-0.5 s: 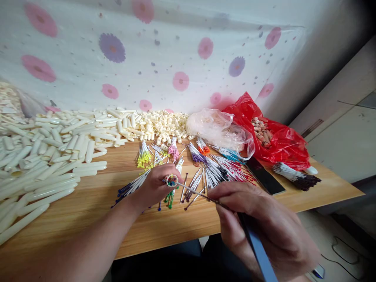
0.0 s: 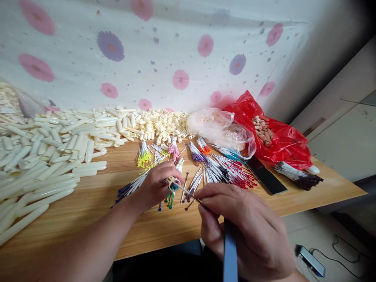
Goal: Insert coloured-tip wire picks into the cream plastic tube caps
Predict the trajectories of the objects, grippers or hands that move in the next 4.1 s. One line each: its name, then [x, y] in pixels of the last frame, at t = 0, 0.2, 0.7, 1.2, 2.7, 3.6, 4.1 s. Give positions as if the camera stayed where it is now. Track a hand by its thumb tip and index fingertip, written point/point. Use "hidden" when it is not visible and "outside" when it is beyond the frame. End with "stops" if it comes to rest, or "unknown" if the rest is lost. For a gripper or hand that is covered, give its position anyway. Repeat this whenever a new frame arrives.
cream pen barrel with slotted top and coloured refills: [173, 184] [174, 182] [175, 180] [180, 180] [178, 191] stops
blue tweezers: [230, 251] [222, 238] [199, 205] [204, 196] [237, 201] [228, 200] [233, 205]
left hand: [183, 181]/[182, 186] [184, 182]/[183, 182] [184, 189]/[187, 180] [187, 185]/[185, 180] [187, 207]/[182, 204] [190, 201]/[183, 200] [193, 203]/[180, 204]
right hand: [201, 206]/[198, 208] [200, 203]/[195, 204] [194, 189]/[182, 184] [196, 185]/[188, 183] [206, 205]/[205, 196] [200, 193]/[196, 195] [202, 200]/[198, 198]

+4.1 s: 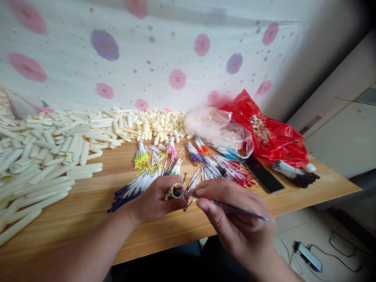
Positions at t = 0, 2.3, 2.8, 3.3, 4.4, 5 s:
cream pen barrel with slotted top and coloured refills: [175, 192] [164, 180] [183, 204] [182, 201] [167, 166] [169, 169]
blue tweezers: [230, 208] [188, 185] stops
left hand: [190, 204]/[178, 205] [174, 175]/[171, 182] [188, 199]/[185, 203] [185, 199]/[183, 202] [177, 169]/[176, 171] [185, 171]/[183, 164]
right hand: [199, 202]/[195, 201] [209, 125]/[210, 124] unknown

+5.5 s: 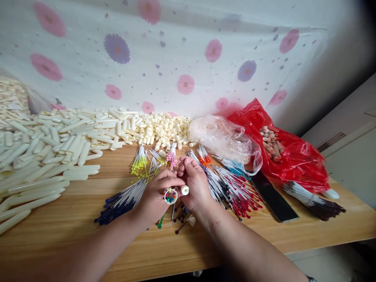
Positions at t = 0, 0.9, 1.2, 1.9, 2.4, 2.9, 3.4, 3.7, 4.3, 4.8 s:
cream pen barrel with slotted top and coloured refills: [170, 195] [163, 184] [162, 181] [163, 182] [165, 183] [167, 192] [162, 184] [160, 183] [166, 186] [164, 188]
cream plunger cap: [184, 190] [177, 176] [176, 176] [174, 180] [176, 180] [172, 179] [173, 179] [185, 170] [179, 187] [173, 186]
left hand: [182, 189]/[186, 188] [172, 184]/[167, 193] [171, 182]/[167, 189] [173, 183]/[166, 192] [173, 185]/[169, 193] [167, 183]/[166, 190] [169, 181]/[163, 192] [169, 178]/[170, 182] [169, 184]/[171, 187] [164, 185]/[166, 188]
right hand: [185, 158]/[184, 163] [173, 178]/[179, 182] [176, 175]/[179, 180] [176, 179]/[178, 182] [176, 179]/[179, 181] [174, 174]/[178, 181] [174, 173]/[178, 178] [190, 170]/[193, 176] [183, 192]/[186, 193] [175, 190]/[178, 193]

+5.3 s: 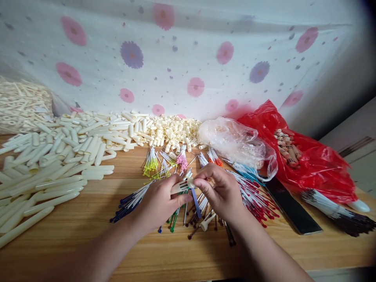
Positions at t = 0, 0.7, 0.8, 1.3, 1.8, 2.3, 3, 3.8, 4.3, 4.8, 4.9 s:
cream pen barrel with slotted top and coloured refills: [178, 188] [183, 185] [183, 183] [185, 183] [186, 192] [186, 192] [185, 192] [216, 173] hidden hidden hidden
cream plunger cap: [190, 182] [192, 168] [191, 170] [190, 168] [196, 171] [195, 171] [195, 170] [235, 156] hidden hidden hidden
left hand: [187, 192]/[184, 189] [192, 186]/[189, 194] [192, 187]/[190, 194] [192, 188]/[187, 194] [194, 189]/[195, 191] [193, 188]/[193, 192] [191, 185]/[191, 196] [186, 184]/[192, 183] unknown
right hand: [194, 181]/[198, 186] [191, 181]/[191, 162] [194, 178]/[191, 162] [196, 174]/[189, 164] [207, 165]/[203, 161] [194, 180]/[194, 165] [191, 183]/[194, 170] [244, 157]/[242, 151] [302, 129]/[304, 131] [272, 122]/[272, 120] [221, 140]/[217, 140]

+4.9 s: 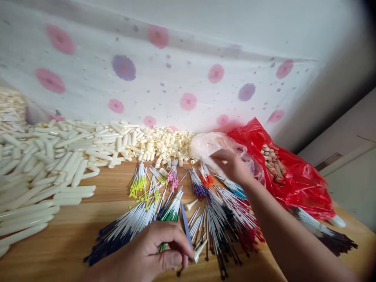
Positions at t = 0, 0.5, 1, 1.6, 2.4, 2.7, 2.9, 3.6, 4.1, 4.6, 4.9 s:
cream pen barrel tube: hidden hidden [56, 202] [79, 193] [166, 203] [168, 204] [165, 202] [165, 204] [165, 203] [178, 225] [180, 226]
cream slotted tube cap: hidden hidden hidden hidden [187, 196] [186, 195] [181, 198] [175, 201] [177, 199] [191, 226] [192, 225]
left hand: [189, 254]/[195, 262] [182, 244]/[190, 248] outside outside [169, 208]/[172, 202] [170, 208]/[173, 202] [168, 205]/[169, 203] [167, 207]/[168, 204] [167, 207]/[164, 212] [178, 228]/[173, 232] [180, 227]/[174, 233]
right hand: [214, 159]/[210, 159] [176, 164]/[179, 160] [74, 211]/[62, 212] [90, 204]/[94, 199] [181, 207]/[176, 194] [184, 199]/[182, 187] [180, 205]/[180, 191] [176, 199]/[188, 207] [181, 195]/[182, 202] [194, 190]/[180, 178] [193, 187]/[181, 179]

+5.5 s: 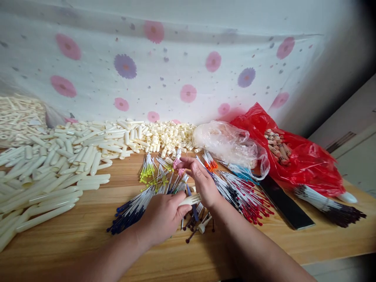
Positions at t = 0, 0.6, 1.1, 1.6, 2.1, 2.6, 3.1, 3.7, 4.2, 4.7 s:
cream pen barrel tube: [185, 202] [187, 196] [176, 186] [177, 186] [175, 184] [177, 193] [181, 201] [179, 194] [128, 157] hidden
cream slotted tube cap: [195, 199] [197, 194] [185, 180] [184, 180] [183, 178] [185, 186] [188, 196] [182, 184] [128, 148] hidden
left hand: [188, 203]/[182, 209] [189, 199]/[180, 207] [180, 186]/[177, 198] [181, 188]/[175, 199] [178, 185]/[174, 197] [182, 191]/[177, 204] [189, 198]/[183, 215] [187, 198]/[181, 211] [133, 155]/[137, 164] unknown
right hand: [193, 163]/[180, 159] [197, 160]/[186, 160] [186, 183]/[185, 179] [185, 179]/[185, 180] [184, 179]/[183, 177] [187, 183]/[189, 185] [189, 181]/[197, 194] [184, 182]/[193, 193] [163, 169]/[167, 174] [166, 176]/[167, 174]

